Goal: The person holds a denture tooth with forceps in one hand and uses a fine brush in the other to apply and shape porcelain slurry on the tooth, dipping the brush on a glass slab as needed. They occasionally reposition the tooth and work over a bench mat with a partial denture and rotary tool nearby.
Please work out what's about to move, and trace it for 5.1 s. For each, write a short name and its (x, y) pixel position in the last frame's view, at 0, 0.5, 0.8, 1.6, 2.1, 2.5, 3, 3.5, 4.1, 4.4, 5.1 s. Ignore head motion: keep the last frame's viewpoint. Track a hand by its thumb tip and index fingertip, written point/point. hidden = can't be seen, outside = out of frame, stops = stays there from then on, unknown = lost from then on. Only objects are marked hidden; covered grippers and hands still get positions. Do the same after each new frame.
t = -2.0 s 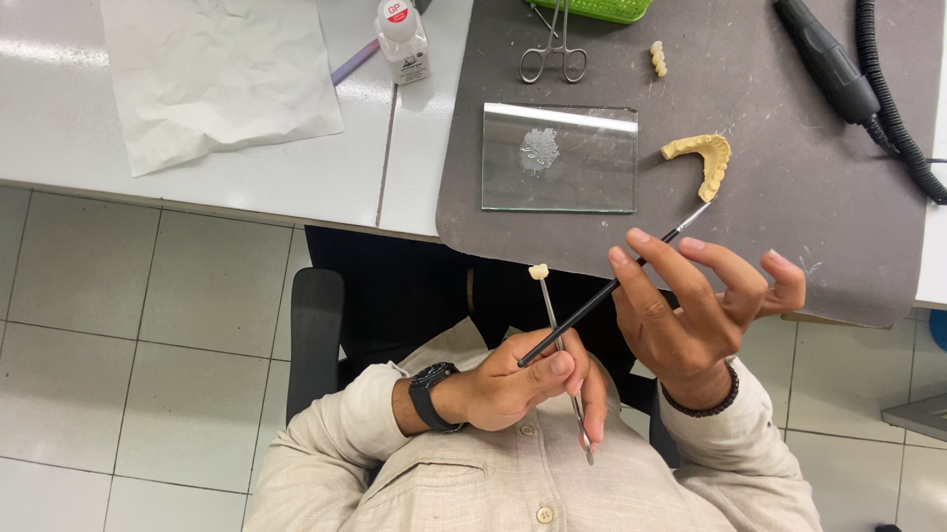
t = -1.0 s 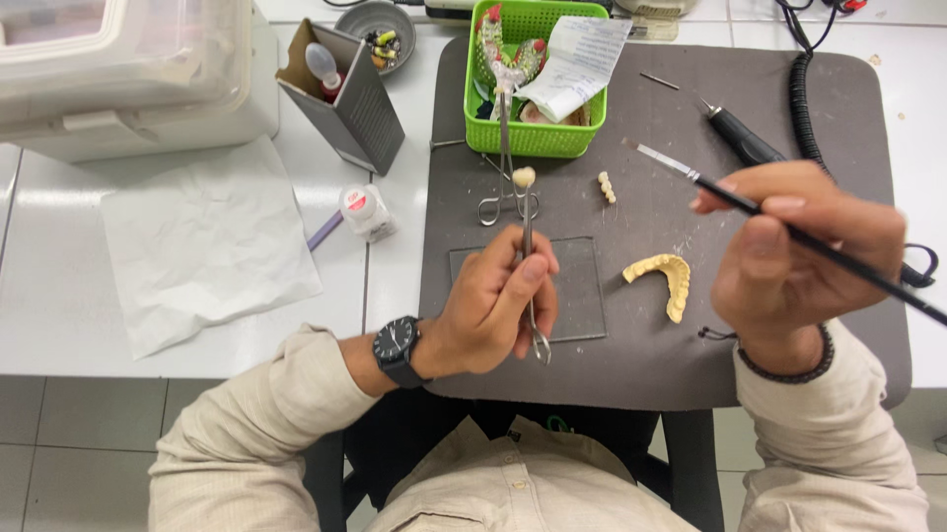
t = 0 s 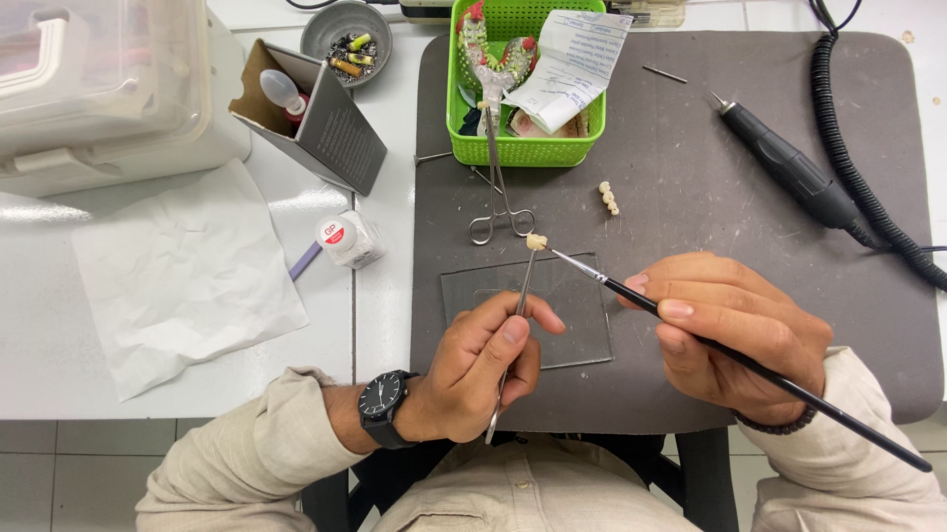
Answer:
steel forceps with clamped denture tooth: (515, 332) (516, 331) (516, 331) (500, 237) (512, 253) (513, 256) (444, 181) (463, 187) (472, 194) (493, 222) (496, 255)
fine black-handled brush: (740, 359) (742, 362) (743, 363) (820, 291) (798, 343) (793, 344) (602, 224) (600, 231) (666, 216) (756, 227) (745, 292)
left hand: (516, 320)/(556, 333) (517, 320)/(559, 333) (517, 321)/(559, 334) (500, 245)/(524, 198) (497, 245)/(532, 225) (499, 247)/(535, 227) (451, 194)/(456, 157) (464, 199)/(473, 160) (470, 211)/(483, 170) (474, 234)/(499, 195) (470, 264)/(507, 224)
right hand: (660, 320)/(680, 293) (660, 317)/(683, 296) (660, 317)/(684, 296) (804, 299)/(808, 255) (746, 324)/(759, 297) (769, 327)/(762, 299) (561, 244)/(563, 251) (554, 252)/(559, 258) (635, 226)/(625, 234) (769, 229)/(749, 217) (693, 289)/(701, 261)

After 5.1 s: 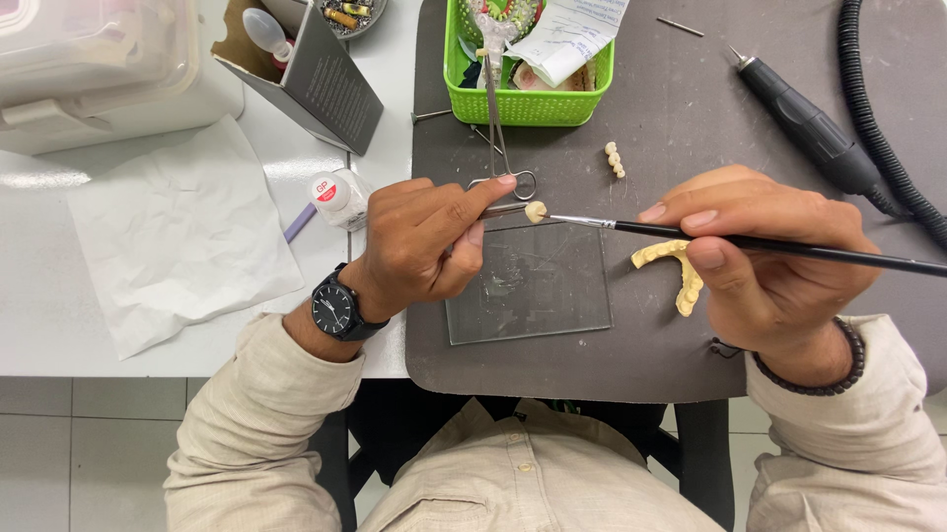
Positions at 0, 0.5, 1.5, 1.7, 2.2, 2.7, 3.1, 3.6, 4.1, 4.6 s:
steel forceps with clamped denture tooth: (493, 210) (493, 211) (494, 214) (494, 215) (495, 216) (496, 216) (497, 218) (497, 219) (444, 172) (572, 500)
fine black-handled brush: (755, 242) (756, 241) (754, 241) (755, 244) (755, 243) (756, 242) (756, 246) (753, 254) (817, 148) (914, 190)
left hand: (466, 220)/(505, 176) (467, 222)/(506, 179) (470, 225)/(508, 183) (469, 225)/(508, 183) (470, 225)/(508, 183) (471, 227)/(509, 184) (471, 228)/(509, 185) (472, 230)/(511, 187) (444, 178)/(476, 134) (575, 492)/(608, 487)
right hand: (698, 240)/(709, 212) (707, 237)/(713, 213) (704, 238)/(713, 213) (706, 237)/(718, 213) (708, 237)/(719, 212) (710, 233)/(720, 214) (710, 240)/(717, 220) (710, 246)/(713, 225) (799, 192)/(817, 126) (879, 215)/(858, 165)

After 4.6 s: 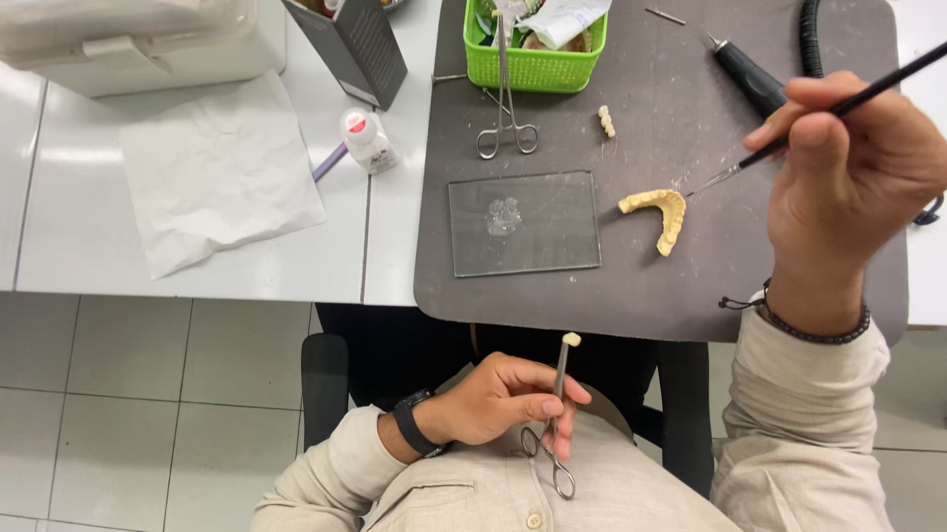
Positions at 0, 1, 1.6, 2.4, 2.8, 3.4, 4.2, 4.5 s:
steel forceps with clamped denture tooth: (555, 414) (541, 470) (537, 473) (514, 455) (514, 450) (516, 434) (519, 449) (519, 449)
fine black-handled brush: (829, 114) (586, 415) (582, 422) (590, 400) (574, 394) (616, 476) (635, 498) (635, 497)
left hand: (558, 406)/(588, 404) (543, 482)/(564, 497) (537, 485)/(560, 496) (506, 440)/(541, 460) (508, 439)/(538, 452) (515, 447)/(532, 406) (512, 445)/(544, 434) (512, 445)/(543, 435)
right hand: (801, 130)/(791, 103) (574, 401)/(587, 394) (564, 401)/(569, 393) (581, 380)/(589, 378) (571, 385)/(579, 374) (571, 446)/(585, 441) (565, 457)/(563, 436) (560, 453)/(561, 433)

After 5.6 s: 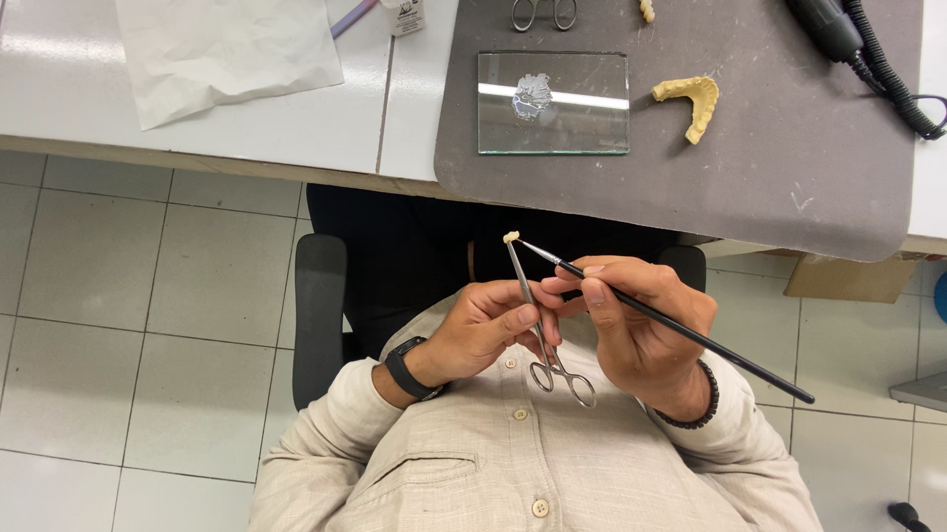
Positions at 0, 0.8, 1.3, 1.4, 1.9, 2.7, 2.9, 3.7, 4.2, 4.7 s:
steel forceps with clamped denture tooth: (536, 318) (535, 320) (549, 386) (549, 393) (543, 359) (547, 378) (543, 353) (449, 180) stops
fine black-handled brush: (666, 321) (668, 321) (790, 285) (692, 309) (574, 303) (760, 303) (742, 203) (684, 104) stops
left hand: (528, 310)/(557, 307) (528, 312)/(557, 310) (538, 397)/(559, 394) (539, 406)/(558, 402) (542, 378)/(556, 381) (547, 395)/(563, 394) (541, 365)/(559, 359) (440, 176)/(463, 182) stops
right hand: (596, 283)/(593, 266) (599, 282)/(598, 267) (654, 277)/(691, 247) (632, 276)/(656, 256) (567, 284)/(566, 270) (666, 279)/(675, 261) (679, 186)/(687, 180) (625, 102)/(628, 103) (620, 109)/(624, 111) (624, 107)/(625, 112)

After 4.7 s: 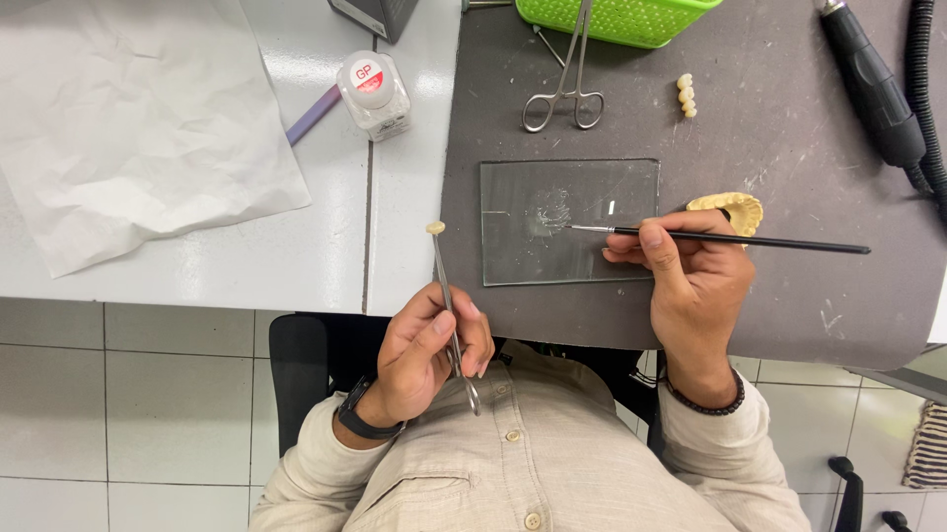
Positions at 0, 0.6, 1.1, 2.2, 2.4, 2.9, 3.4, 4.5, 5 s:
steel forceps with clamped denture tooth: (451, 318) (523, 379) (545, 441) (543, 453) (538, 447) (544, 457) (564, 463) (583, 487) (581, 488)
fine black-handled brush: (721, 238) (690, 362) (680, 467) (678, 488) (695, 486) (790, 469) (665, 412) (629, 437) (723, 507)
left hand: (442, 315)/(471, 319) (524, 384)/(537, 374) (549, 454)/(562, 426) (546, 465)/(560, 441) (539, 459)/(554, 440) (542, 462)/(563, 470) (564, 478)/(586, 463) (584, 511)/(602, 495) (584, 510)/(598, 498)
right hand: (652, 226)/(652, 226) (644, 341)/(642, 321) (613, 417)/(616, 410) (606, 427)/(612, 425) (618, 424)/(625, 416) (655, 412)/(676, 402) (643, 385)/(645, 376) (634, 393)/(642, 387) (656, 467)/(663, 452)

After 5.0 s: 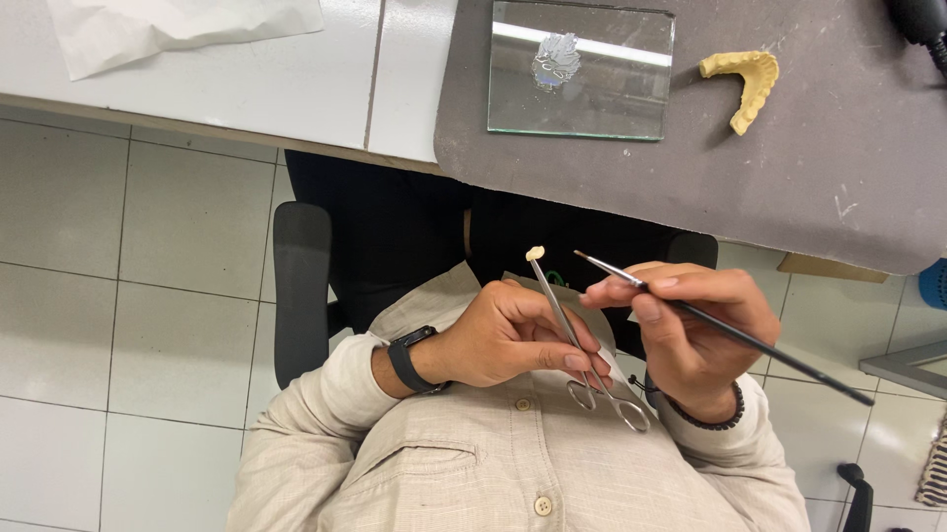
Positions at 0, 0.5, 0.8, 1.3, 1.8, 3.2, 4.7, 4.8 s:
steel forceps with clamped denture tooth: (574, 340) (571, 323) (567, 318) (562, 312) (561, 311) (567, 315) (579, 320) (580, 325)
fine black-handled brush: (724, 327) (696, 318) (704, 315) (679, 338) (679, 337) (772, 289) (604, 276) (652, 297)
left hand: (576, 360)/(591, 351) (576, 342)/(590, 334) (575, 339)/(582, 336) (574, 326)/(579, 325) (573, 326)/(578, 325) (570, 332)/(587, 323) (589, 344)/(597, 335) (587, 347)/(600, 339)
right hand: (654, 295)/(662, 277) (618, 275)/(625, 265) (622, 278)/(630, 265) (599, 283)/(612, 272) (596, 280)/(609, 270) (678, 251)/(695, 247) (628, 251)/(632, 244) (645, 259)/(655, 247)

